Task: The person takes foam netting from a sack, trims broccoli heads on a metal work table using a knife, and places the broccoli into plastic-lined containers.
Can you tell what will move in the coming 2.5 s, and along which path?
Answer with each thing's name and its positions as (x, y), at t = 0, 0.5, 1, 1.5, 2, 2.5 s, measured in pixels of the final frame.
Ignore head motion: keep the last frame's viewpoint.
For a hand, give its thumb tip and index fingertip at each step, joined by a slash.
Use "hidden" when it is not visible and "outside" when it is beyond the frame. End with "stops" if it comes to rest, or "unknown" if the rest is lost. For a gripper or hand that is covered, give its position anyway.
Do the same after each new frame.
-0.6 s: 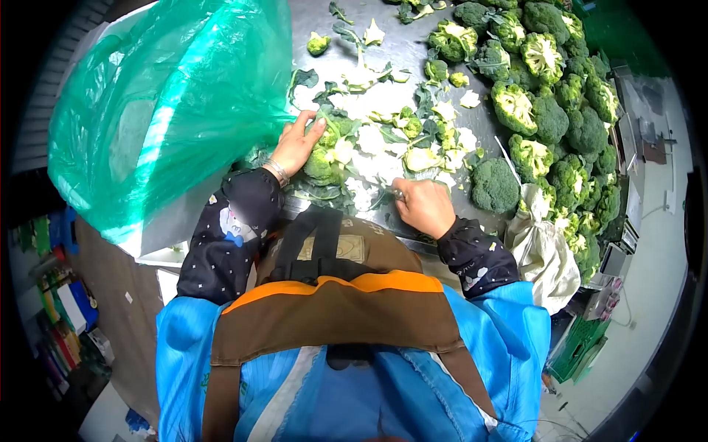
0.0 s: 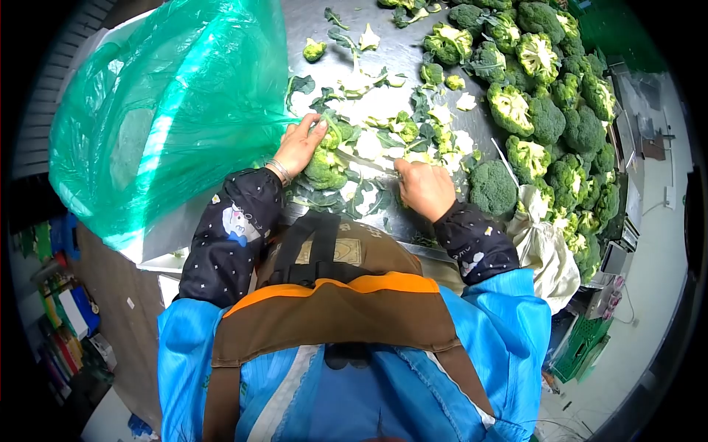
broccoli head: (325, 162) (334, 164) (369, 186) (612, 166) hidden hidden
knife with curved blade: (374, 167) (413, 139) (416, 149) (474, 123) (533, 100) (285, 105)
green plastic liner bag: (171, 108) (171, 108) (171, 108) (171, 108) (171, 108) (94, 115)
left hand: (324, 128)/(320, 118) (324, 163)/(316, 134) (332, 146)/(338, 139) (348, 179)/(348, 158) (113, 220)/(119, 177) unknown
right hand: (406, 178)/(405, 169) (393, 180)/(395, 161) (395, 185)/(388, 168) (623, 179)/(612, 165) (506, 122)/(505, 114) (287, 117)/(285, 101)

